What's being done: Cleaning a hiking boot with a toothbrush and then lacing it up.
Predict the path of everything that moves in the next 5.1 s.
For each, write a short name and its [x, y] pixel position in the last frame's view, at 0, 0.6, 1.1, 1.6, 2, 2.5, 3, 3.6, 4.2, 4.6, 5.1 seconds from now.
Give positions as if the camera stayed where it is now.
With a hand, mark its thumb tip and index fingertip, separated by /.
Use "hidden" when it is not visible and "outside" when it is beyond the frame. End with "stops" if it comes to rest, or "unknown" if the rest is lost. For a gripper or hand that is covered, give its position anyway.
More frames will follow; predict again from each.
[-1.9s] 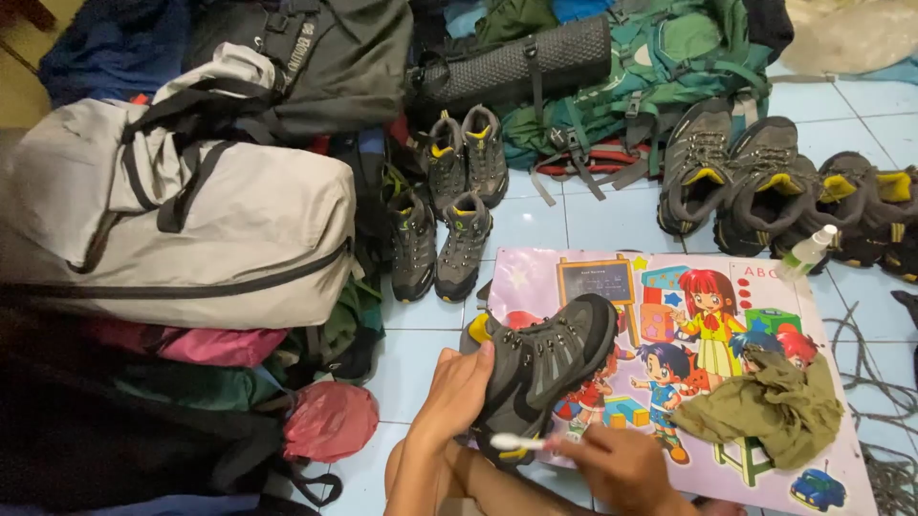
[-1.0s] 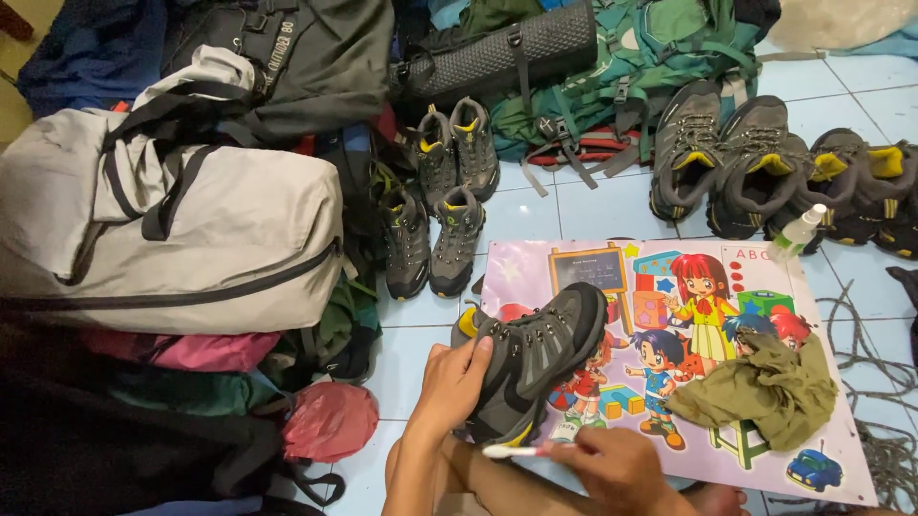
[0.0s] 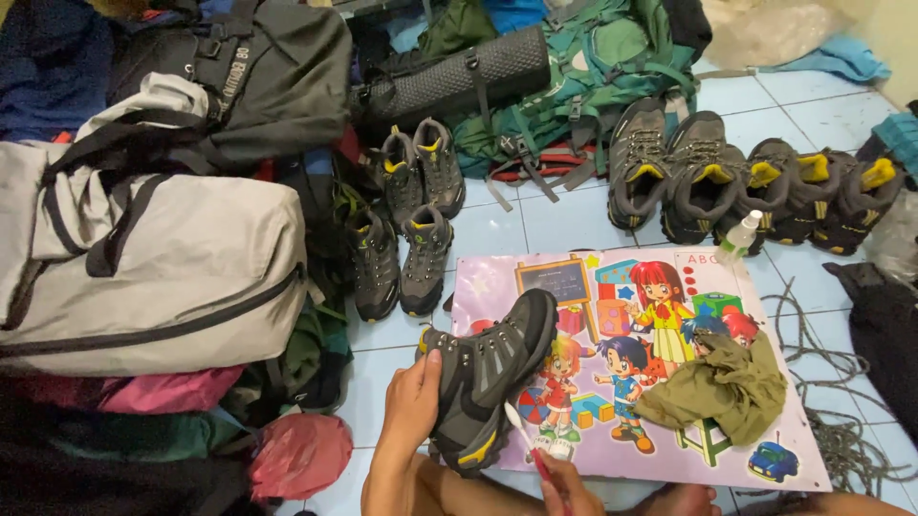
grey and yellow hiking boot: [485, 376] [483, 372] [495, 377] [491, 375] [493, 375] [496, 375] [501, 380] [502, 379] [516, 386] [519, 384] [505, 382]
pink and white toothbrush: [532, 449] [549, 392] [565, 359] [564, 353] [537, 391] [511, 428] [558, 375] [553, 365] [555, 376] [542, 387] [525, 441]
left hand: [431, 355]/[429, 391] [431, 357]/[436, 387] [449, 365]/[450, 386] [441, 363]/[447, 380] [442, 364]/[447, 379] [445, 364]/[447, 392] [456, 369]/[456, 396] [455, 369]/[455, 398] [482, 380]/[470, 414] [486, 380]/[477, 414] [451, 372]/[444, 407]
right hand: [543, 479]/[541, 454] [568, 426]/[555, 398] [587, 392]/[570, 371] [584, 378]/[566, 365] [558, 420]/[541, 393] [544, 444]/[513, 423] [576, 398]/[560, 380] [572, 391]/[554, 376] [570, 398]/[558, 384] [551, 410]/[541, 394] [548, 450]/[539, 443]

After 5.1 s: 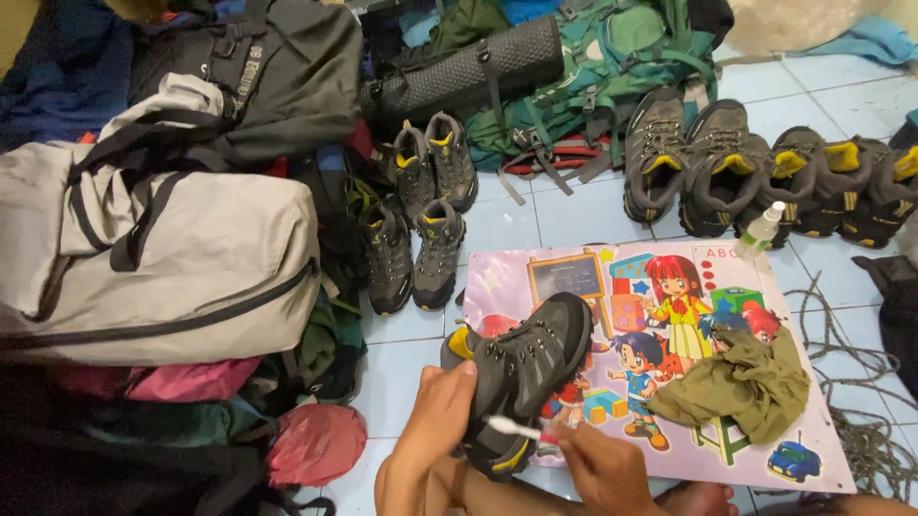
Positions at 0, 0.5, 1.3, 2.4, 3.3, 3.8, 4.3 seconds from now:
pink and white toothbrush: [541, 436] [512, 438] [546, 450] [536, 474] [552, 402] [531, 411] [577, 386]
left hand: [466, 365]/[459, 400] [466, 366]/[455, 397] [484, 373]/[479, 406] [468, 365]/[453, 399] [461, 364]/[457, 396] [469, 367]/[464, 401] [471, 370]/[469, 402]
right hand: [563, 444]/[555, 438] [526, 444]/[532, 432] [562, 457]/[574, 455] [548, 480]/[560, 466] [567, 412]/[583, 422] [543, 417]/[555, 417] [593, 399]/[602, 417]

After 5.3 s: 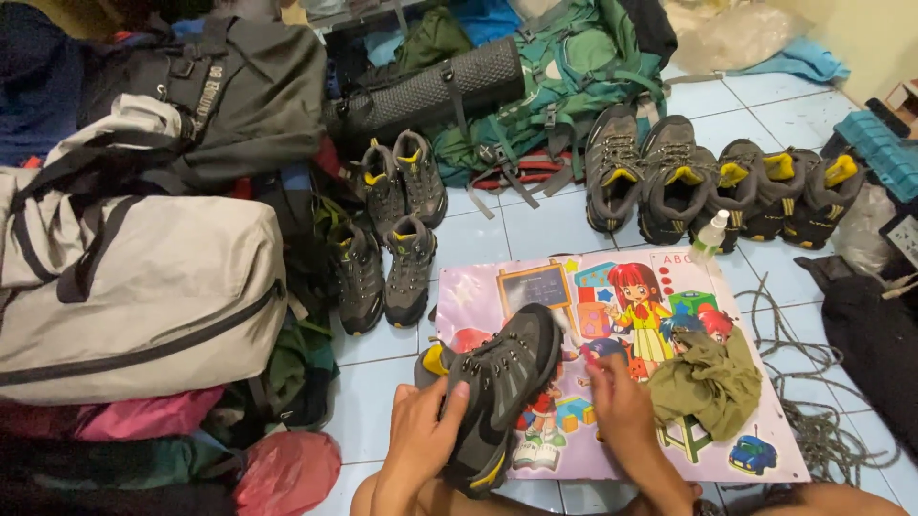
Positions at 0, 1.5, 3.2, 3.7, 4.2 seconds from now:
grey and yellow hiking boot: [496, 387] [526, 387] [515, 419] stops
pink and white toothbrush: [585, 355] [592, 436] [605, 423] [613, 419] [600, 422]
left hand: [462, 387]/[447, 415] [531, 420]/[485, 418] [516, 466]/[477, 478] [524, 492]/[514, 478] [519, 492]/[510, 469]
right hand: [593, 371]/[591, 374] [608, 457]/[619, 460] [622, 447]/[621, 444] [623, 436]/[616, 430] [609, 443]/[620, 453]

